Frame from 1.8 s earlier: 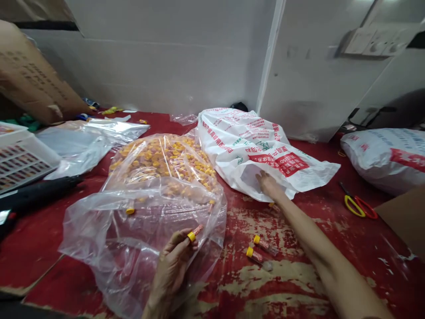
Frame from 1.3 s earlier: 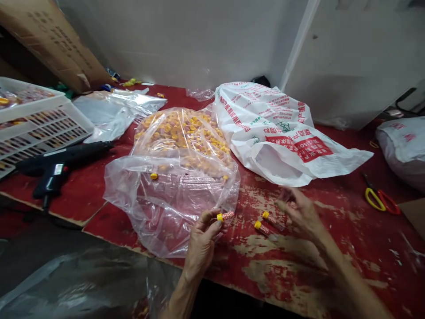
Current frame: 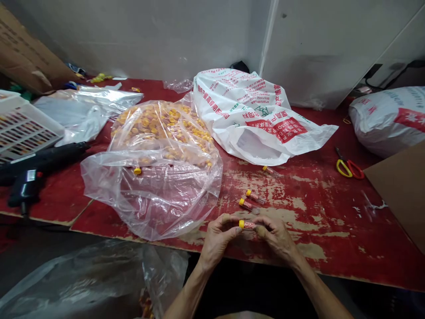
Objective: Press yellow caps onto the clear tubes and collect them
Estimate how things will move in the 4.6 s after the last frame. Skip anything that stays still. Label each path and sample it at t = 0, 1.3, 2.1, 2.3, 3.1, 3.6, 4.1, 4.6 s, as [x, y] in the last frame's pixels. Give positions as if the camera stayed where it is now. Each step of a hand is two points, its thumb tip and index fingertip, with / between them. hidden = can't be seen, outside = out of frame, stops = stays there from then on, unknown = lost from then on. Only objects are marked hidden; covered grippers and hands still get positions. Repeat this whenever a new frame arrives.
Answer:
yellow cap with pink wand: [244, 224] [241, 222] [255, 190] stops
clear plastic tube: [254, 226] [251, 221] [262, 194] stops
yellow cap with pink wand: hidden hidden hidden hidden [203, 199] [226, 202] [241, 213] [244, 218]
clear plastic tube: hidden hidden hidden hidden hidden [256, 199] [260, 213] [254, 220]
left hand: [243, 229]/[240, 222] [237, 223]/[238, 219] [175, 158]/[172, 158] [174, 157]/[174, 159] [197, 191]/[195, 191] [224, 202]/[219, 197] [243, 217]/[239, 210] [242, 223]/[240, 216]
right hand: [254, 226]/[250, 224] [256, 220]/[253, 221] [270, 194]/[268, 188] [273, 178]/[268, 175] [242, 146]/[243, 141] [261, 200]/[264, 193] [263, 218]/[264, 208] [258, 221]/[256, 221]

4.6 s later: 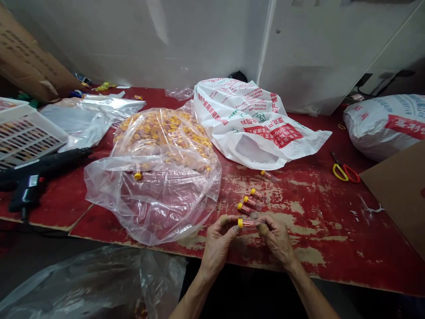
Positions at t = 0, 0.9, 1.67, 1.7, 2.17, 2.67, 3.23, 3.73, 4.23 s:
yellow cap with pink wand: [243, 222] [239, 223] [239, 225] [239, 225] [237, 223] [235, 224] [236, 211] stops
clear plastic tube: [252, 223] [247, 224] [247, 225] [247, 225] [243, 224] [242, 226] [243, 217] stops
left hand: [240, 226]/[239, 220] [234, 226]/[233, 221] [233, 227]/[232, 221] [233, 227]/[232, 222] [230, 227]/[229, 222] [227, 227]/[227, 223] [192, 175]/[196, 175] [196, 176]/[196, 177] [184, 193]/[181, 192]
right hand: [256, 224]/[254, 225] [255, 226]/[252, 224] [252, 224]/[250, 228] [253, 224]/[250, 230] [249, 226]/[246, 224] [246, 228]/[243, 227] [251, 221]/[248, 211] [238, 147]/[237, 150] [242, 154]/[244, 153]

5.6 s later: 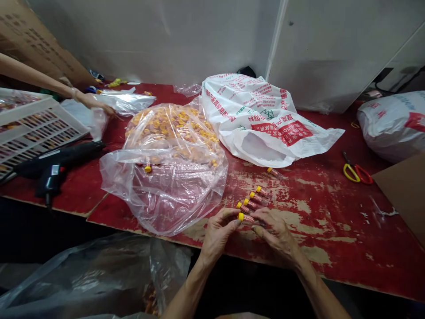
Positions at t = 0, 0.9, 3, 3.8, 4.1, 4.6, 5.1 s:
yellow cap with pink wand: [244, 217] [244, 218] [264, 179] stops
clear plastic tube: [254, 221] [253, 219] [270, 183] stops
yellow cap with pink wand: [147, 168] [147, 168] hidden [164, 168] [220, 188] [248, 206] [248, 215]
clear plastic tube: hidden hidden hidden hidden [267, 170] [263, 213] [259, 217]
left hand: [242, 220]/[241, 213] [237, 228]/[234, 218] [152, 167]/[151, 171] [166, 169]/[161, 169] [219, 192]/[216, 188] [247, 209]/[244, 202] [246, 218]/[244, 211]
right hand: [254, 225]/[249, 217] [256, 223]/[253, 217] [272, 169]/[271, 169] [252, 149]/[251, 147] [263, 178]/[266, 159] [273, 219]/[264, 209] [263, 223]/[258, 216]

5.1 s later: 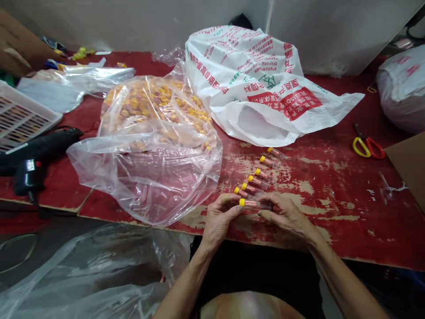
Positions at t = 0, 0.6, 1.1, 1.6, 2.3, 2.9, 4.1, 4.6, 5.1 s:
yellow cap with pink wand: [245, 203] [247, 207] [245, 205] [243, 205] [243, 206] [244, 202] [267, 154] stops
clear plastic tube: [257, 205] [256, 207] [255, 205] [253, 206] [253, 206] [253, 203] [274, 159] stops
yellow cap with pink wand: hidden hidden hidden hidden hidden hidden [145, 152] [183, 174] [183, 172]
left hand: [242, 207]/[240, 199] [239, 211]/[237, 205] [240, 212]/[238, 207] [238, 211]/[236, 205] [239, 211]/[237, 205] [240, 209]/[239, 204] [147, 148]/[147, 150] [186, 175]/[184, 175] [181, 176]/[178, 175]
right hand: [261, 210]/[256, 203] [254, 207]/[251, 205] [258, 208]/[256, 206] [260, 208]/[259, 213] [261, 207]/[258, 211] [261, 204]/[260, 214] [280, 153]/[276, 148] [239, 114]/[241, 114] [246, 123]/[248, 122]

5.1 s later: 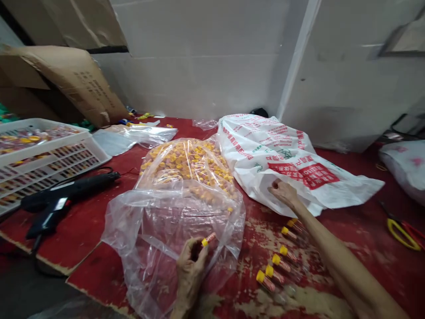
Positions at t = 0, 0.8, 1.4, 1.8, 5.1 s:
yellow cap with pink wand: [207, 240] [279, 306] [279, 311] [274, 307] hidden
left hand: [206, 246]/[201, 242] outside outside outside unknown
right hand: [270, 189]/[272, 187] outside outside outside unknown

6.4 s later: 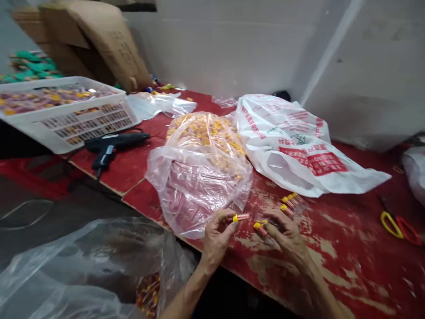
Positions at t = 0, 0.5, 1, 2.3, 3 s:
yellow cap with pink wand: [239, 217] [272, 247] [281, 266] [277, 285] [271, 275]
clear plastic tube: [264, 222] [284, 252] [292, 271] [287, 286] [283, 279]
left hand: [235, 220]/[233, 214] [268, 250]/[269, 242] [278, 268]/[279, 259] [272, 274]/[272, 274] [267, 278]/[264, 268]
right hand: [268, 225]/[265, 218] [279, 256]/[273, 243] [293, 276]/[289, 260] [298, 281]/[293, 290] [293, 274]/[286, 277]

